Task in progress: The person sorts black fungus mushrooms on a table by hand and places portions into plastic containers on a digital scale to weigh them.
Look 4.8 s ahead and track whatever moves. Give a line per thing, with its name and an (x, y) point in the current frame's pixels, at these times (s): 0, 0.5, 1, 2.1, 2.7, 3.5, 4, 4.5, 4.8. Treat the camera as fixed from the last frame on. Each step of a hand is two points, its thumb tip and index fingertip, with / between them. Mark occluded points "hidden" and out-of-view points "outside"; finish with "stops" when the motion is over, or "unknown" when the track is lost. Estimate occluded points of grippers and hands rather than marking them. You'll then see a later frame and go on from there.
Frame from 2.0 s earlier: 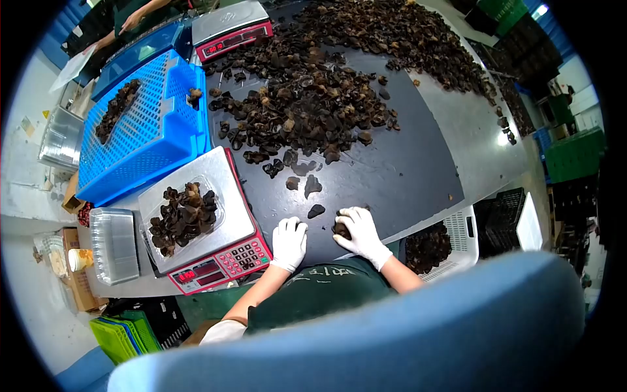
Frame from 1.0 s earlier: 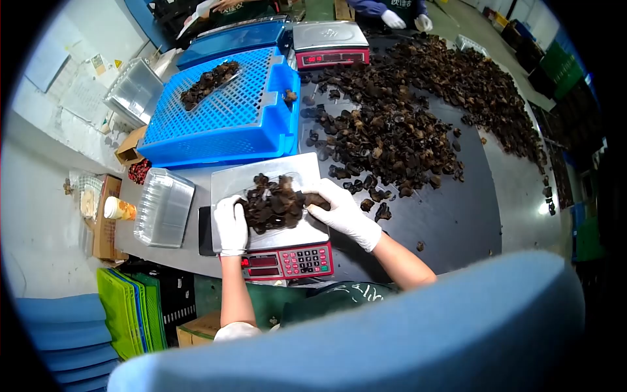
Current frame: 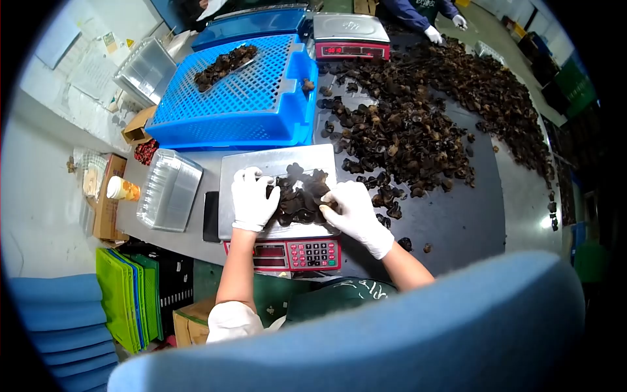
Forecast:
brownish fungus piece: (328, 203) (364, 238) hidden hidden hidden hidden hidden hidden hidden
few black fungus pieces: hidden (384, 220) (381, 223) (379, 240) (384, 249) (264, 212) hidden hidden hidden
left hand: (274, 187)/(270, 182) (301, 204)/(303, 200) (382, 248)/(387, 226) (371, 247)/(376, 232) (376, 258)/(383, 243) (268, 223)/(272, 216) (211, 221)/(207, 212) (284, 223)/(283, 211) (268, 214)/(264, 203)
right hand: (324, 209)/(328, 201) (372, 227)/(357, 225) (432, 290)/(431, 291) (407, 196)/(411, 188) (362, 200)/(365, 181) (301, 192)/(289, 178) (396, 191)/(398, 177) (334, 209)/(334, 189) (325, 198)/(327, 186)

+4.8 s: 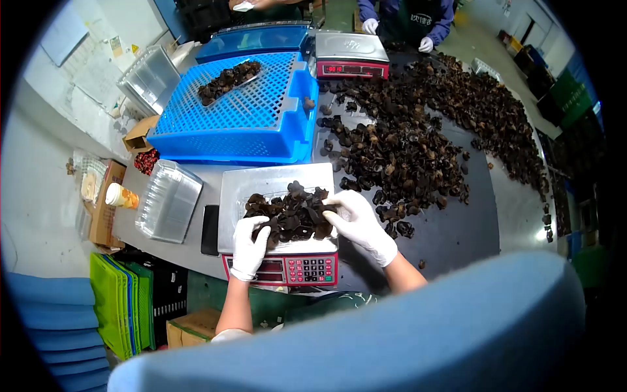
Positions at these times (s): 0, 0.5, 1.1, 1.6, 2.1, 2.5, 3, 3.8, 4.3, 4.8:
clear plastic tray for black fungus: (287, 214) (287, 214) (277, 190) (248, 119) (245, 102) stops
clear plastic tray for black fungus: (171, 202) (171, 202) (171, 202) (171, 202) (171, 202) (170, 201) (171, 199) (281, 211) stops
left hand: (269, 229)/(265, 219) (214, 228)/(211, 218) (232, 209)/(228, 198) (210, 145)/(206, 139) (166, 192)/(159, 184) (164, 209)/(162, 210) (160, 204)/(161, 204) (268, 243)/(270, 239) (357, 282)/(368, 261) (405, 235)/(408, 207)
right hand: (324, 216)/(327, 205) (347, 211)/(348, 194) (329, 187)/(325, 173) (303, 144)/(303, 137) (387, 204)/(382, 198) (393, 233)/(389, 227) (366, 255)/(363, 247) (358, 285)/(354, 276) (368, 287)/(365, 279) (398, 267)/(401, 257)

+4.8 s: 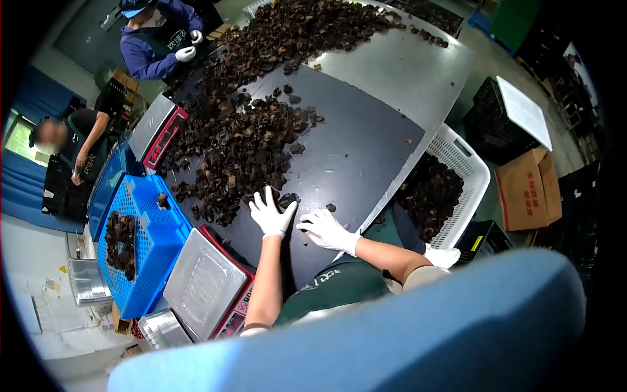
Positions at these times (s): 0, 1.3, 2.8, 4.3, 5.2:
handful of black fungus: (285, 202) (273, 250) (223, 278) (202, 290) (202, 290)
left hand: (293, 205)/(268, 188) (261, 243)/(276, 234) (204, 274)/(214, 263) (289, 241)/(282, 227) (258, 248)/(276, 238)
right hand: (309, 235)/(300, 227) (248, 210)/(243, 198) (236, 217)/(238, 223) (274, 215)/(273, 206) (257, 254)/(249, 244)

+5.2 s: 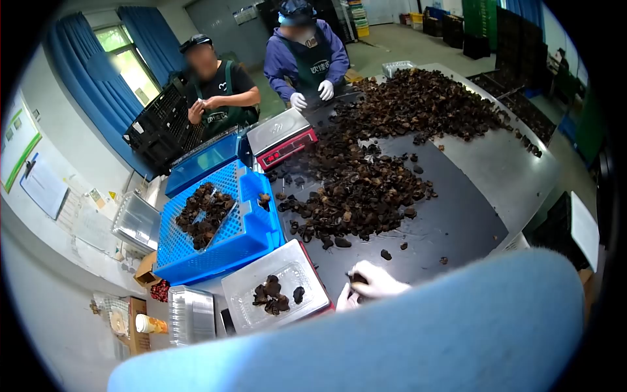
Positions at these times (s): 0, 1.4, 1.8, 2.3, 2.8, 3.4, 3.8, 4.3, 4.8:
small white packet: (202, 104) (202, 104) (202, 104) (202, 104) (273, 132) (524, 252) hidden hidden hidden
left hand: (348, 283)/(368, 281) (394, 252)/(397, 232) (412, 201)/(413, 180) (270, 158)/(248, 138) (268, 138)/(269, 135) (453, 249)/(455, 253) (515, 298)/(512, 301) (519, 321)/(515, 323) (514, 287)/(511, 289)
right hand: (355, 286)/(351, 275) (451, 261)/(451, 260) (450, 262)/(452, 260) (451, 257)/(451, 252) (451, 260)/(452, 255) (450, 257)/(458, 237) (484, 281)/(484, 276) (494, 288)/(491, 289) (504, 312)/(502, 314)

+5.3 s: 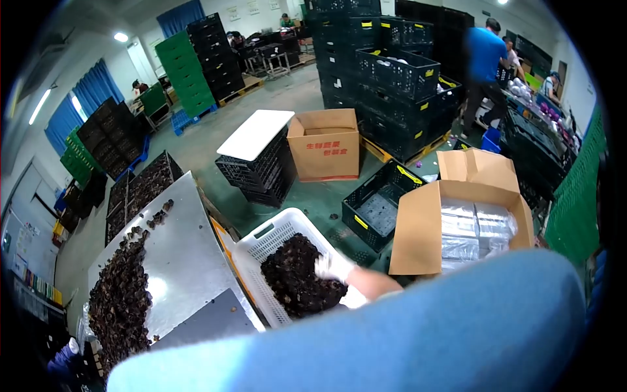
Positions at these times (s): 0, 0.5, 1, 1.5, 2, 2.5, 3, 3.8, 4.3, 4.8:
left hand: (248, 331)/(252, 328) (252, 336)/(254, 333) outside/(311, 391) outside outside outside outside outside outside outside
right hand: (326, 247)/(332, 254) (303, 221)/(296, 223) (307, 351)/(307, 336) outside outside outside outside outside outside outside

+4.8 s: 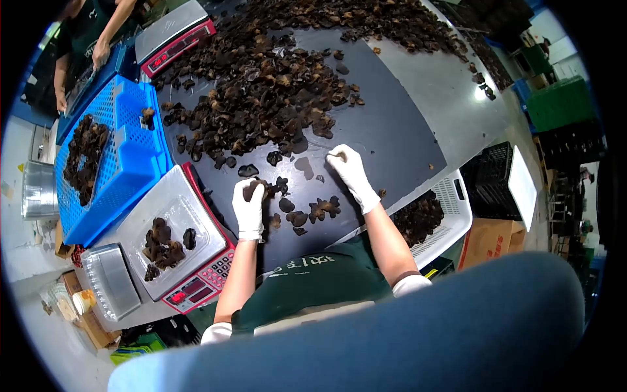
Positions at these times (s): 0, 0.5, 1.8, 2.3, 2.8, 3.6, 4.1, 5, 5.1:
handful of black fungus: (251, 190) (250, 211) (195, 262) (167, 235) (167, 235) (167, 235) (167, 235) hidden hidden
left hand: (260, 186)/(256, 181) (260, 206)/(250, 199) (197, 254)/(193, 248) (120, 286)/(115, 282) (147, 263)/(130, 263) (144, 265)/(126, 265) (145, 268)/(128, 262) (163, 272)/(147, 258) (223, 244)/(210, 222)
right hand: (328, 158)/(330, 159) (269, 194)/(261, 184) (197, 193)/(197, 184) (197, 201)/(189, 187) (283, 171)/(279, 163) (286, 168)/(281, 161) (291, 166)/(287, 160) (279, 223)/(276, 209) (279, 221)/(276, 211)

